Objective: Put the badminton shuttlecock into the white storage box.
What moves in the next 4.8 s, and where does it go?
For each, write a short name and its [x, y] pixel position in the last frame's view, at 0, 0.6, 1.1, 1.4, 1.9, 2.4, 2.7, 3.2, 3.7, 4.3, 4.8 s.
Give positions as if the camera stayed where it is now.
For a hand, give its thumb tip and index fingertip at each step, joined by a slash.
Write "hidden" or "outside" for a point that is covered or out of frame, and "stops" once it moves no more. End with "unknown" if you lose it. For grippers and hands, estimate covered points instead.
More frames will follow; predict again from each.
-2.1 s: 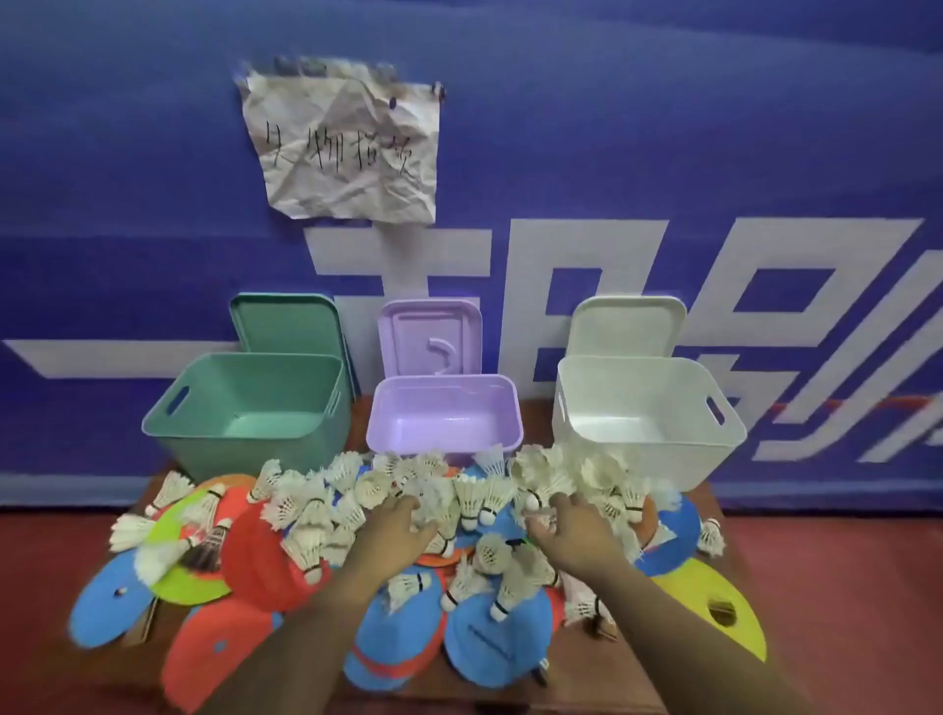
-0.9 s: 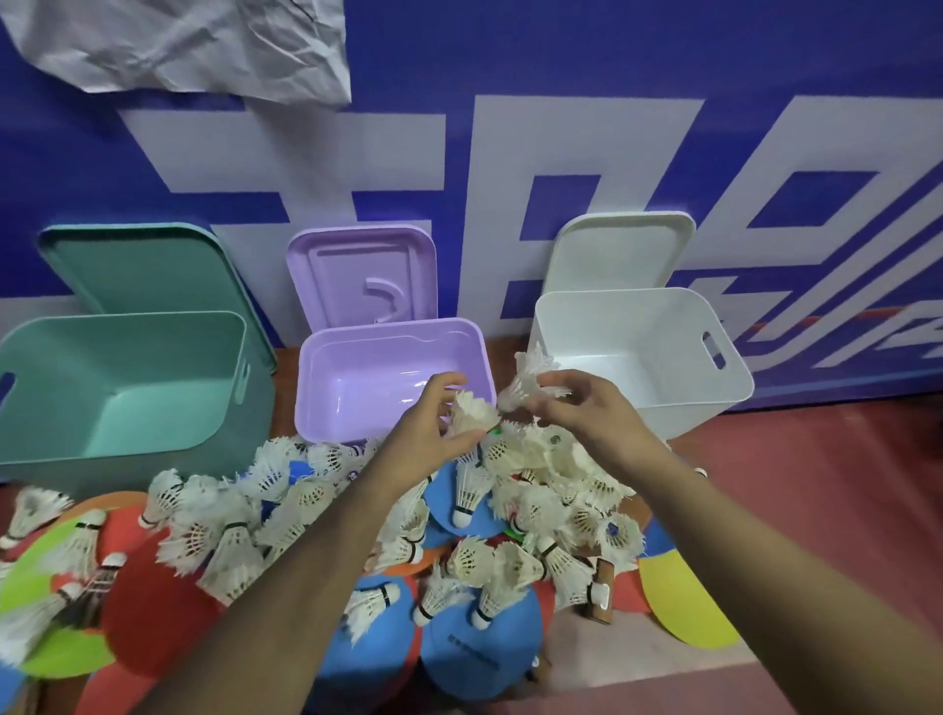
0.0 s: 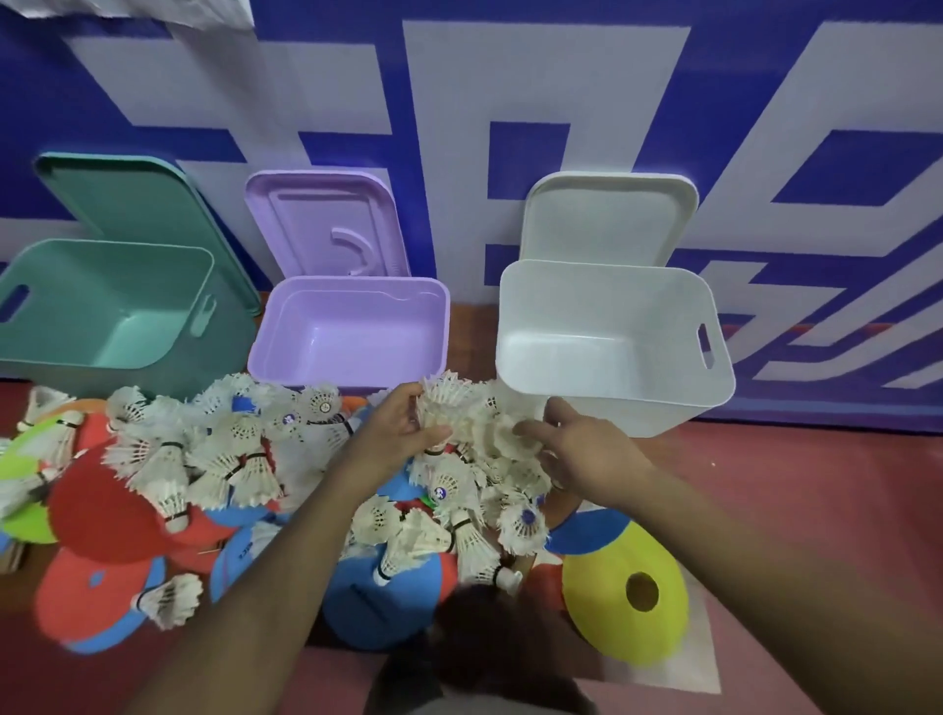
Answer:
white shuttlecock: [441, 407] [440, 406] [530, 350] [576, 326] [563, 387] hidden hidden hidden hidden hidden hidden
white shuttlecock: [446, 397] [447, 394] [542, 344] [592, 327] [584, 386] hidden hidden hidden hidden hidden hidden
white shuttlecock: [513, 438] [524, 395] [568, 332] [615, 323] [599, 391] [599, 391] [599, 391] [599, 391] hidden hidden hidden
stack of white shuttlecocks: hidden hidden hidden hidden hidden hidden [522, 427] [498, 419] [489, 430] [491, 430] [468, 426]
white shuttlecock: hidden hidden hidden hidden hidden hidden hidden [567, 446] [546, 412] [505, 417] [478, 412]
left hand: [449, 435]/[439, 398] [460, 427]/[434, 387] [541, 378]/[524, 327] [582, 348]/[576, 315] [578, 357]/[575, 340] [524, 434]/[537, 413] [544, 437]/[536, 386] [500, 447]/[497, 425] [486, 460]/[480, 433] [469, 470]/[471, 428] [445, 464]/[451, 431]
right hand: [545, 453]/[517, 424] [547, 391]/[543, 396] [589, 338]/[584, 341] [628, 330]/[629, 327] [623, 354]/[622, 348] [569, 444]/[555, 416] [572, 425]/[568, 427] [568, 452]/[574, 422] [562, 415]/[563, 425] [527, 470]/[540, 444] [559, 476]/[563, 495]

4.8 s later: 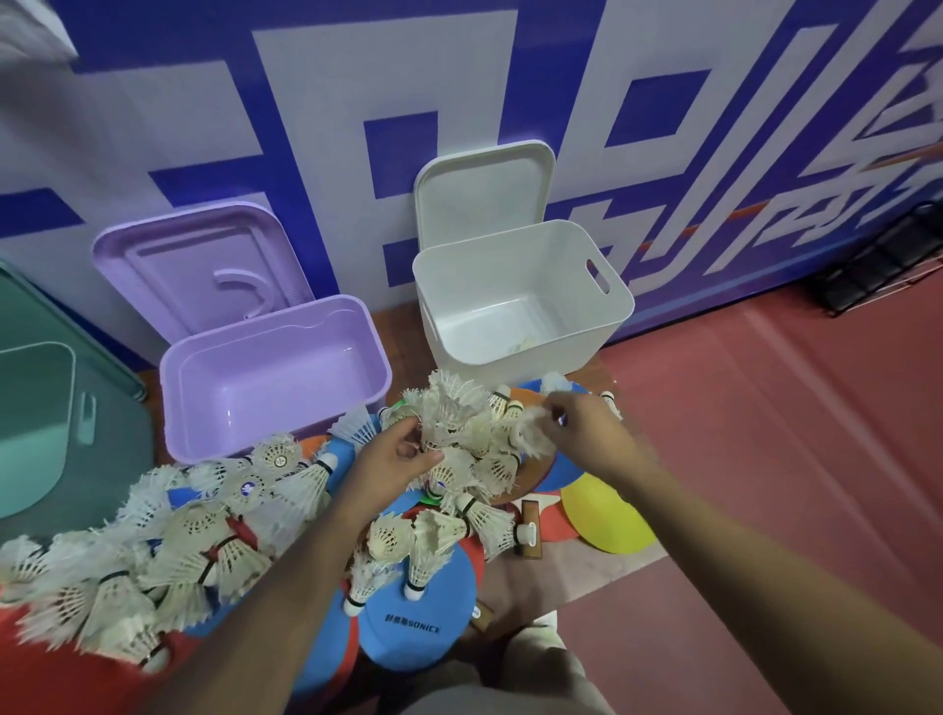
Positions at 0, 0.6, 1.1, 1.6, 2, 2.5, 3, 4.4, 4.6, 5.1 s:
stack of white shuttlecocks: [446, 411] [465, 364] [505, 318] [451, 338] stops
white shuttlecock: [454, 394] [483, 344] [526, 303] hidden hidden hidden hidden hidden hidden hidden
white shuttlecock: [529, 431] [508, 324] [540, 296] hidden hidden hidden hidden hidden hidden hidden
stack of white shuttlecocks: hidden hidden hidden hidden [473, 404] [468, 423] [465, 392] [426, 411] [425, 415] [424, 433]
white shuttlecock: hidden hidden hidden hidden hidden [511, 427] [508, 343] [431, 396] [427, 401] hidden
white shuttlecock: hidden hidden hidden hidden hidden hidden [503, 457] [502, 470] [500, 458] [452, 394]
left hand: [445, 451]/[433, 422] [472, 393]/[457, 364] [506, 321]/[496, 305] [496, 325]/[491, 319] [475, 418]/[460, 405] [458, 429]/[465, 423] [433, 400]/[448, 391] [444, 436]/[423, 401] [439, 443]/[422, 410] [447, 453]/[406, 408]
right hand: [546, 417]/[555, 431] [520, 296]/[522, 317] [553, 283]/[559, 297] [531, 310]/[524, 306] [516, 387]/[510, 380] [530, 417]/[527, 416] [541, 318]/[536, 329] [518, 473]/[499, 461] [525, 458]/[516, 458] [478, 371]/[471, 375]

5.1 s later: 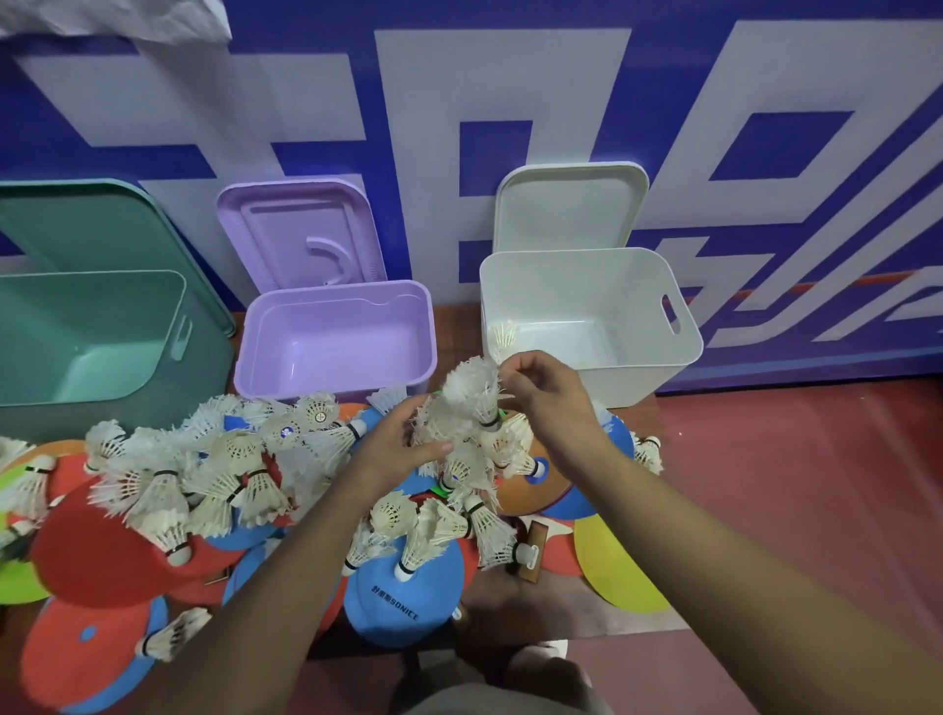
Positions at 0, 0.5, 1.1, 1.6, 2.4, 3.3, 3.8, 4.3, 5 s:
stack of white shuttlecocks: [441, 422] [435, 422] [438, 426] [430, 408] [500, 340] [556, 345] stops
white shuttlecock: [474, 391] [453, 389] [452, 406] [441, 385] [511, 334] hidden hidden hidden hidden
white shuttlecock: hidden hidden hidden [501, 442] [536, 322] hidden hidden hidden hidden
stack of white shuttlecocks: hidden hidden hidden hidden [525, 424] [525, 424] [525, 424] [522, 426] [501, 401]
white shuttlecock: [595, 418] [595, 418] [595, 418] [595, 418] [595, 418] [595, 418] [590, 418] [585, 421] [548, 389]
left hand: [459, 447]/[436, 396] [444, 461]/[429, 415] [441, 460]/[431, 409] [431, 445]/[415, 401] [491, 372]/[484, 323] [561, 351]/[551, 330] [544, 425]/[540, 410] [537, 429]/[525, 405] [520, 417]/[518, 388]
right hand: [508, 376]/[499, 378] [489, 397]/[481, 401] [469, 416]/[462, 398] [507, 460]/[506, 446] [556, 317]/[552, 320] [608, 338]/[592, 328] [605, 410]/[598, 400] [616, 422]/[612, 426] [579, 392]/[575, 396]

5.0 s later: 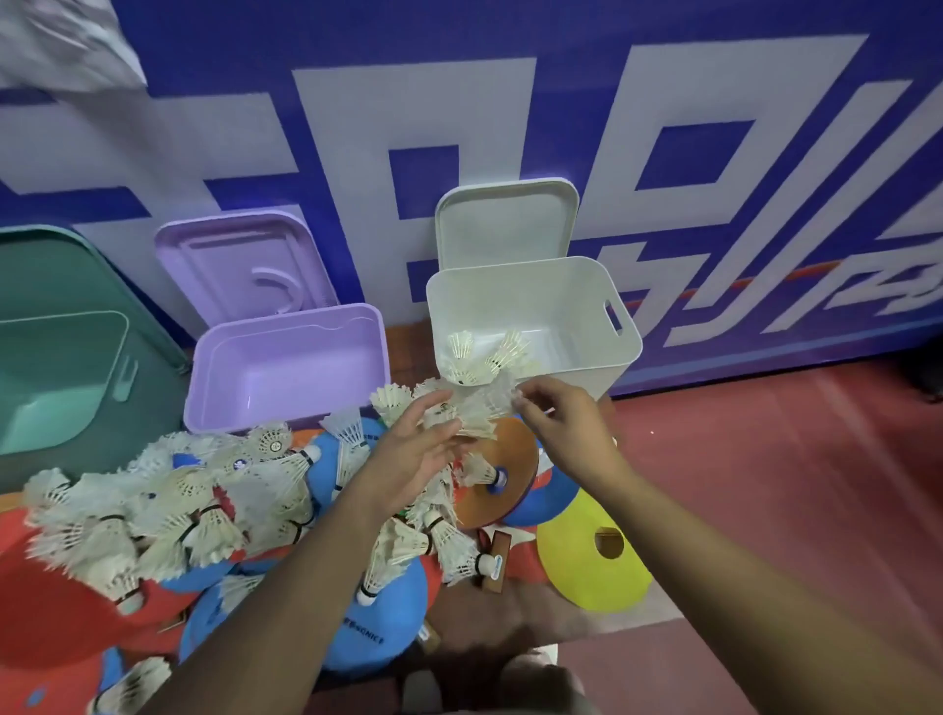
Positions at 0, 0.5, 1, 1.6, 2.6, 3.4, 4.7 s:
stack of white shuttlecocks: [449, 414] [395, 435] [374, 437] [380, 435] [333, 457] [420, 378] [504, 366]
white shuttlecock: [492, 398] [399, 415] [376, 422] hidden hidden hidden hidden
white shuttlecock: [477, 470] [477, 470] [475, 478] [391, 392] [349, 428] [437, 364] hidden
white shuttlecock: hidden hidden hidden hidden [396, 465] [480, 327] hidden
left hand: [461, 427]/[460, 399] [390, 481]/[387, 448] [379, 476]/[374, 448] [376, 476]/[370, 439] [323, 511]/[316, 471] [409, 419]/[397, 389] [467, 363]/[467, 349]
right hand: [515, 398]/[511, 402] [460, 448]/[456, 423] [491, 471]/[478, 456] [417, 372]/[411, 379] [409, 470]/[431, 483] [494, 325]/[500, 337] [535, 346]/[542, 330]

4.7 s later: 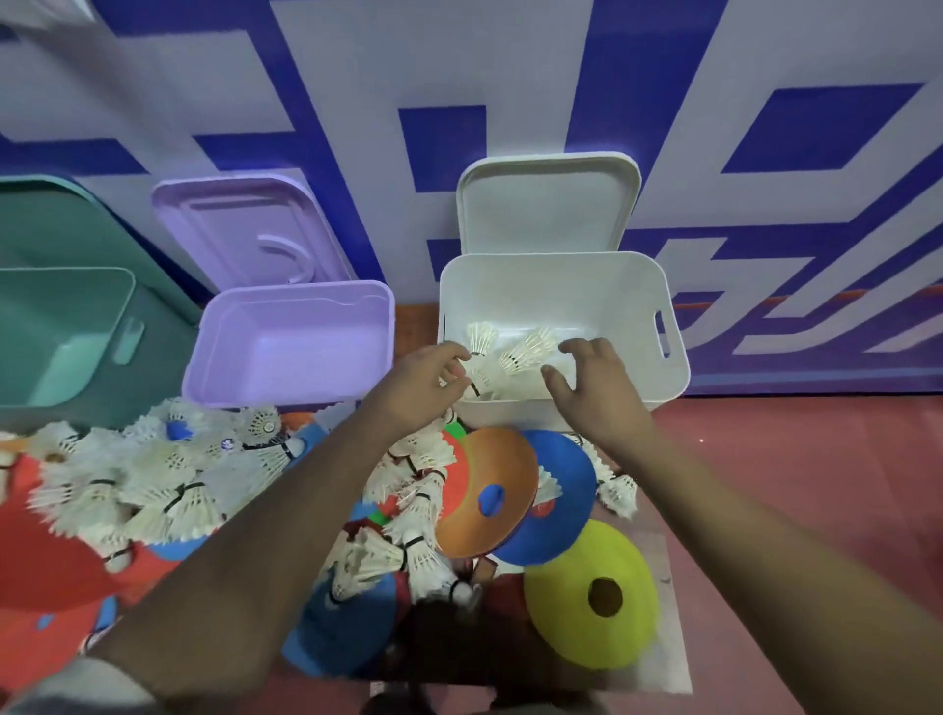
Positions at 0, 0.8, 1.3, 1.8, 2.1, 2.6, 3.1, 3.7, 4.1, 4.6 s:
stack of white shuttlecocks: hidden [395, 544] [392, 524] [383, 466] [382, 462] [390, 465] [372, 471] [370, 480] [385, 478] [373, 465]
white shuttlecock: hidden [414, 573] [414, 541] [427, 499] [457, 482] [384, 481] [361, 488] [361, 498] hidden hidden
white shuttlecock: hidden hidden hidden [441, 535] [441, 535] [441, 535] [438, 524] [454, 502] [370, 487] [359, 485]
left hand: [464, 379]/[469, 360] [365, 567]/[384, 525] [358, 561]/[364, 543] [360, 495]/[367, 454] [369, 484]/[354, 432] [366, 516]/[367, 453] [343, 517]/[334, 464] [341, 533]/[335, 482] [364, 527]/[362, 471] [343, 506]/[337, 458]
right hand: [548, 369]/[563, 347] [409, 600]/[423, 546] [418, 552]/[431, 526] [428, 491]/[439, 480] [466, 473]/[470, 468] [408, 460]/[398, 470] [422, 539]/[457, 528] [504, 508]/[487, 512] [417, 480]/[402, 484] [441, 482]/[466, 463]

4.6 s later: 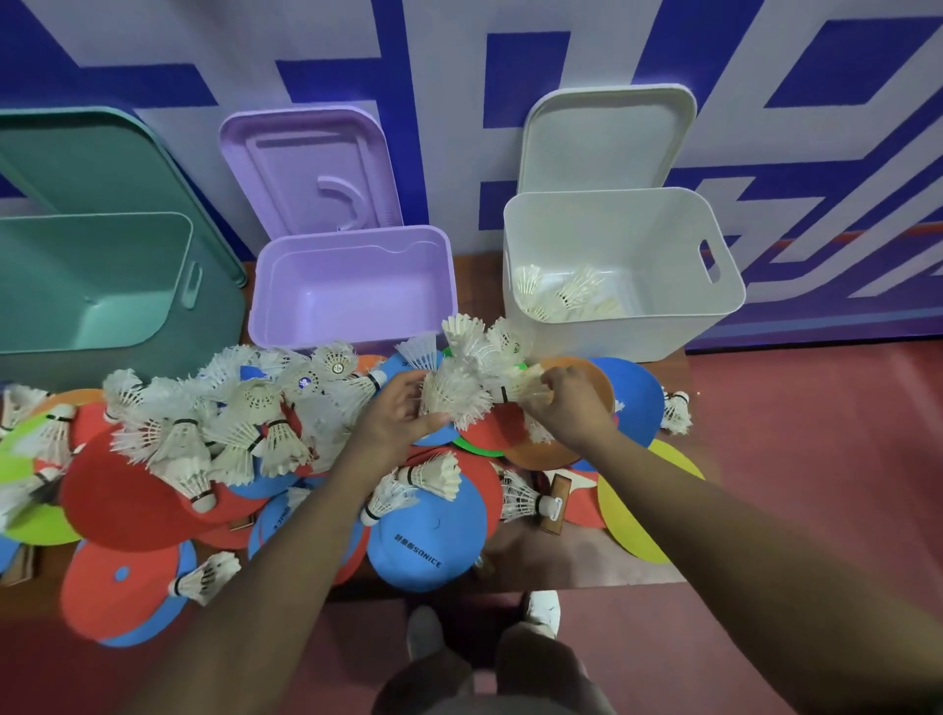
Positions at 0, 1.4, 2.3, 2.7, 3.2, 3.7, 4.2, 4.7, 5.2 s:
stack of white shuttlecocks: [454, 394] [588, 267] [572, 282] [565, 288] stops
white shuttlecock: [466, 398] [624, 260] hidden hidden hidden hidden hidden hidden hidden
white shuttlecock: [526, 388] [646, 261] [623, 280] stops
white shuttlecock: hidden hidden hidden hidden hidden [495, 376] [489, 329] [438, 341] [437, 339]
left hand: [450, 420]/[435, 378] [587, 279]/[577, 243] [496, 324]/[499, 314] [450, 402]/[470, 369] [458, 405]/[474, 375] [433, 370]/[424, 354] [437, 383]/[420, 374] [421, 388]/[422, 370] [424, 381]/[422, 363]
right hand: [527, 400]/[544, 386] [664, 253]/[663, 242] [582, 317]/[572, 310] [535, 382]/[527, 370] [551, 372]/[542, 373] [525, 371]/[522, 375] [517, 323]/[519, 320] [465, 348]/[462, 332] [494, 362]/[521, 364]

